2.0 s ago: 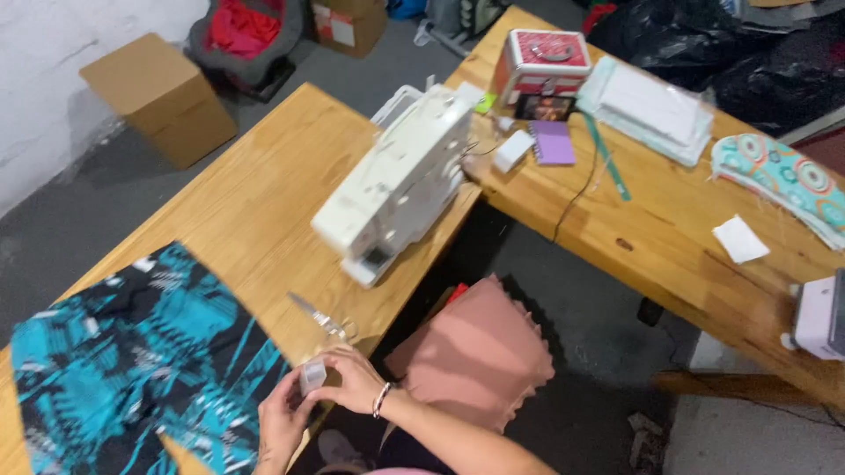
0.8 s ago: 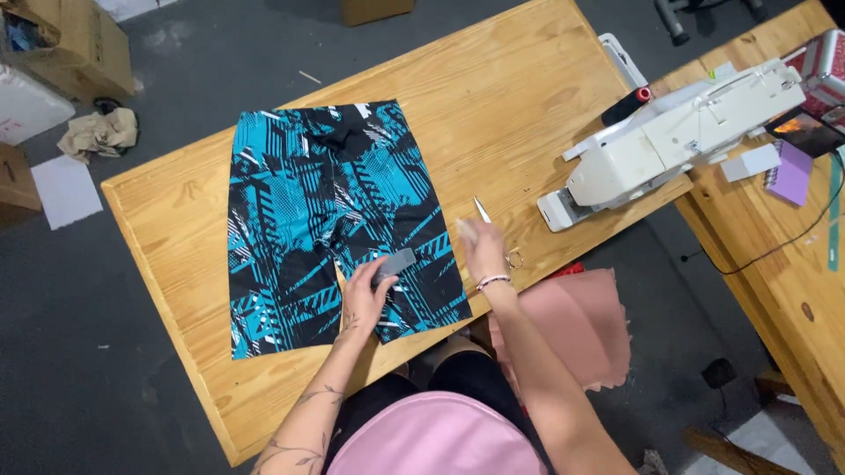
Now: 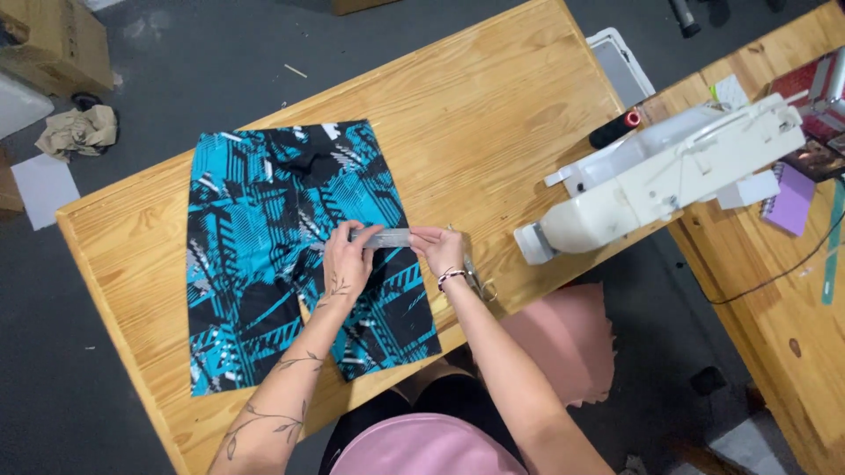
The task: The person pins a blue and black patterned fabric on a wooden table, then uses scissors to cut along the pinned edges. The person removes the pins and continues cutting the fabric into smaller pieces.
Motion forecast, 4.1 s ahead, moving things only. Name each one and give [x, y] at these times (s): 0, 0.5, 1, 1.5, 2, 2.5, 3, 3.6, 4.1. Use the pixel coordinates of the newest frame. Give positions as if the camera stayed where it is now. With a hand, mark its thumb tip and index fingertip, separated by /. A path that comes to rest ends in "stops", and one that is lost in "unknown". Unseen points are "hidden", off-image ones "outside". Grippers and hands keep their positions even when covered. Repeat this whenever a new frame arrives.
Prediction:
clear plastic pin container: [387, 239] [418, 171] [431, 153] stops
left hand: [369, 251]/[380, 230] [429, 179]/[427, 157] [428, 174]/[415, 142] [394, 347]/[397, 338] [393, 361]/[396, 353] [399, 363]/[404, 355] [411, 355]/[414, 347] [416, 349]/[415, 340] [415, 349]/[414, 336]
right hand: [407, 240]/[413, 226] [453, 173]/[460, 166] [449, 197]/[444, 188] [453, 200]/[451, 199] [451, 202]/[458, 193] [425, 288]/[424, 281] [431, 340]/[426, 336] [434, 337]/[430, 333] [425, 336]/[425, 336]

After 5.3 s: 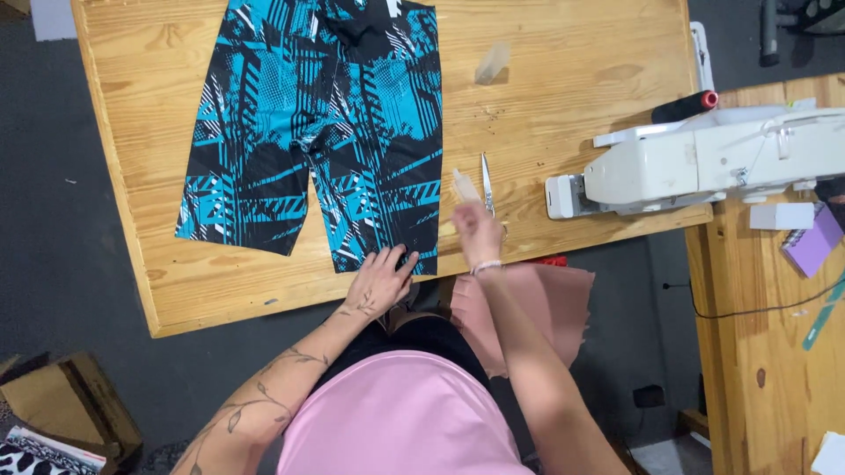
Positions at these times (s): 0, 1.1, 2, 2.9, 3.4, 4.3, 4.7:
left hand: [410, 279]/[417, 258] [359, 270]/[363, 257] [368, 268]/[366, 251] [377, 272]/[380, 257] [361, 279]/[365, 258] [348, 256]/[339, 263] [344, 252]/[338, 252]
right hand: [452, 219]/[454, 213] [385, 248]/[384, 245] [395, 254]/[396, 252] [386, 253]/[389, 250] [391, 257]/[394, 243] [482, 135]/[480, 124] [365, 248]/[361, 242]

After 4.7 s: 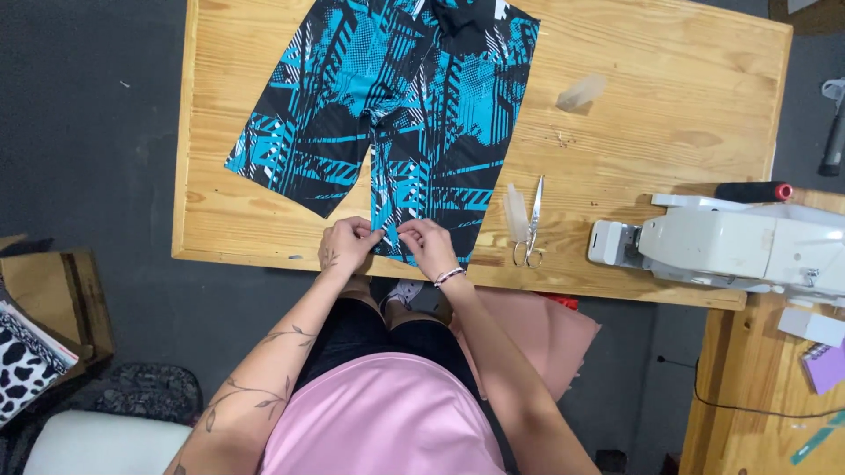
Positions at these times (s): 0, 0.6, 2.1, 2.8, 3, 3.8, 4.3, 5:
left hand: [379, 234]/[372, 232] [385, 238]/[379, 233] [339, 219]/[347, 214] [278, 206]/[270, 203] [253, 180]/[221, 163] [243, 147]/[226, 156] [261, 175]/[249, 174] [244, 171]/[253, 169]
right hand: [400, 236]/[397, 230] [397, 242]/[394, 237] [550, 158]/[556, 149] [513, 142]/[520, 137] [430, 173]/[431, 168] [306, 201]/[312, 202] [303, 199]/[308, 203] [298, 187]/[301, 186]

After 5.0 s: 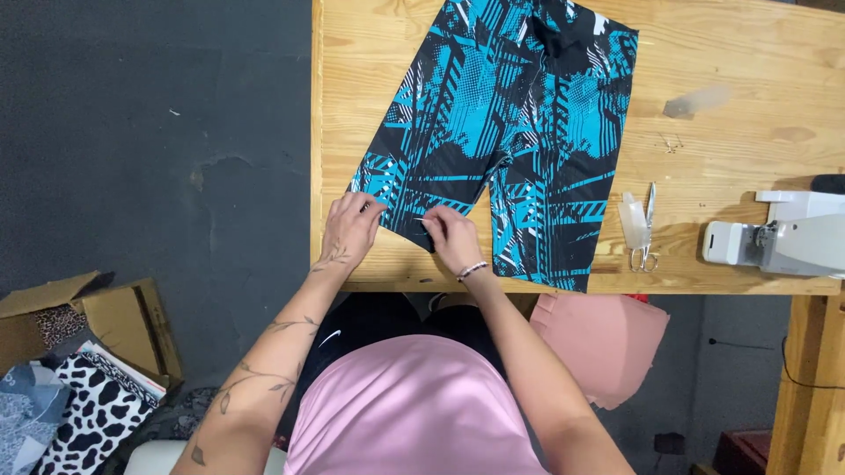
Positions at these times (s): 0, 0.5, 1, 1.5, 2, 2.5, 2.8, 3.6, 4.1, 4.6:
translucent container lid: [634, 222] [634, 222] [634, 222] [634, 222] [634, 222] [634, 222] [634, 222] [634, 222] [639, 225] [664, 172]
left hand: [377, 215]/[384, 212] [360, 191]/[353, 173] [366, 191]/[357, 184] [365, 195]/[356, 182] [372, 195]/[362, 189] [372, 189]/[366, 184] [372, 193]/[368, 188] [345, 190]/[339, 178] [430, 232]/[407, 189] [450, 241]/[414, 212]
right hand: [424, 221]/[425, 220] [393, 212]/[393, 207] [383, 207]/[384, 205] [383, 210]/[382, 206] [382, 205]/[380, 203] [382, 204]/[379, 197] [379, 201]/[391, 188] [395, 200]/[401, 193] [595, 177]/[602, 173] [647, 155]/[659, 137]

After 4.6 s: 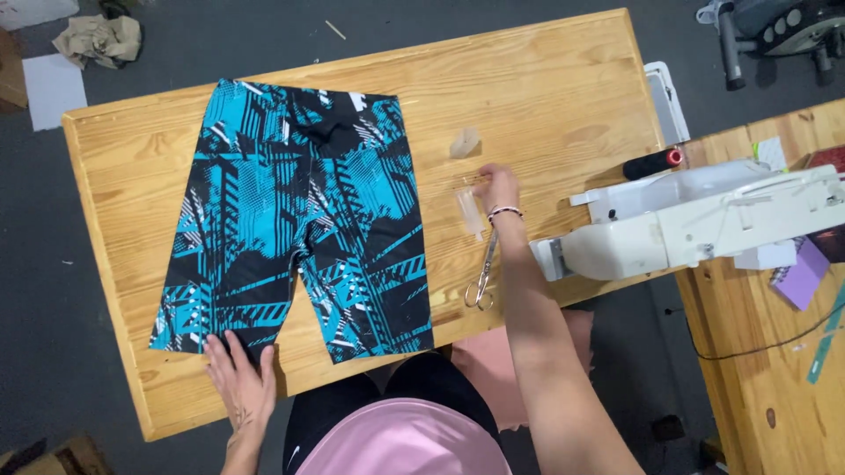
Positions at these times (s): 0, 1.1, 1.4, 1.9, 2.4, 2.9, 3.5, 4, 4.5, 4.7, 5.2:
small metal pin: hidden [485, 186] [446, 208] [263, 301] [244, 308] [243, 335] [249, 327] [247, 328] [245, 330] [245, 331] [232, 334]
left hand: [267, 350]/[226, 332] [268, 332]/[245, 314] [251, 334]/[239, 318] [213, 364]/[218, 351] [217, 370]/[221, 356] [218, 372]/[221, 353] [224, 363]/[218, 340] [221, 356]/[219, 335] [212, 358]/[210, 337] stops
right hand: [475, 190]/[479, 172] [487, 190]/[483, 183] [446, 208]/[450, 204] [261, 308]/[257, 299] [255, 314]/[247, 312] [247, 338]/[244, 334] [253, 331]/[251, 328] [249, 332]/[251, 327] [253, 335]/[254, 329] [249, 335]/[249, 329] [237, 331]/[237, 327]

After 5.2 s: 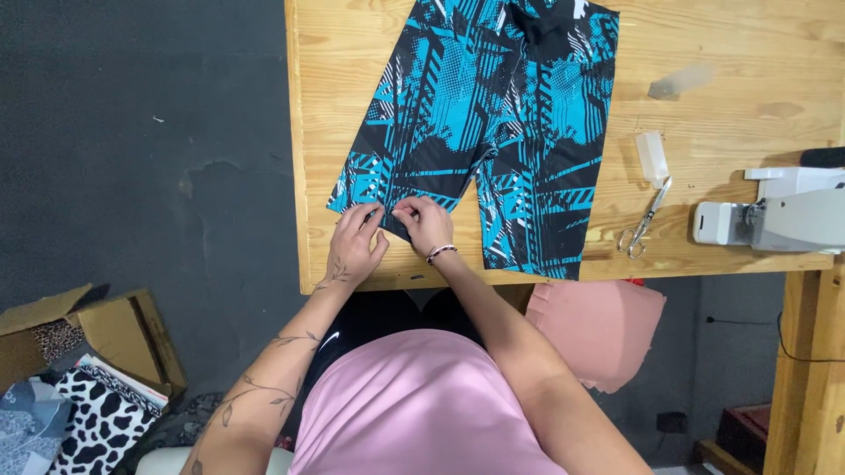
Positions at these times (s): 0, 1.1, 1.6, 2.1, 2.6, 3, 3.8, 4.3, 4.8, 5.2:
small metal pin: [391, 214] [408, 228] [408, 230] [414, 229] [435, 221] [426, 230] [428, 228] [422, 222] [435, 230] hidden
left hand: [380, 232]/[384, 210] [398, 229]/[396, 218] [399, 214]/[386, 217] [397, 235]/[408, 215] [413, 247]/[418, 227] [428, 258]/[424, 231] [421, 261]/[415, 247] [413, 267]/[403, 260] [435, 265]/[431, 226] [491, 252]/[466, 213]
right hand: [396, 213]/[396, 209] [412, 230]/[418, 229] [413, 231]/[420, 230] [420, 227]/[424, 220] [438, 222]/[437, 219] [432, 233]/[435, 232] [429, 224]/[429, 224] [425, 219]/[436, 213] [436, 245]/[441, 224] [594, 210]/[608, 203]

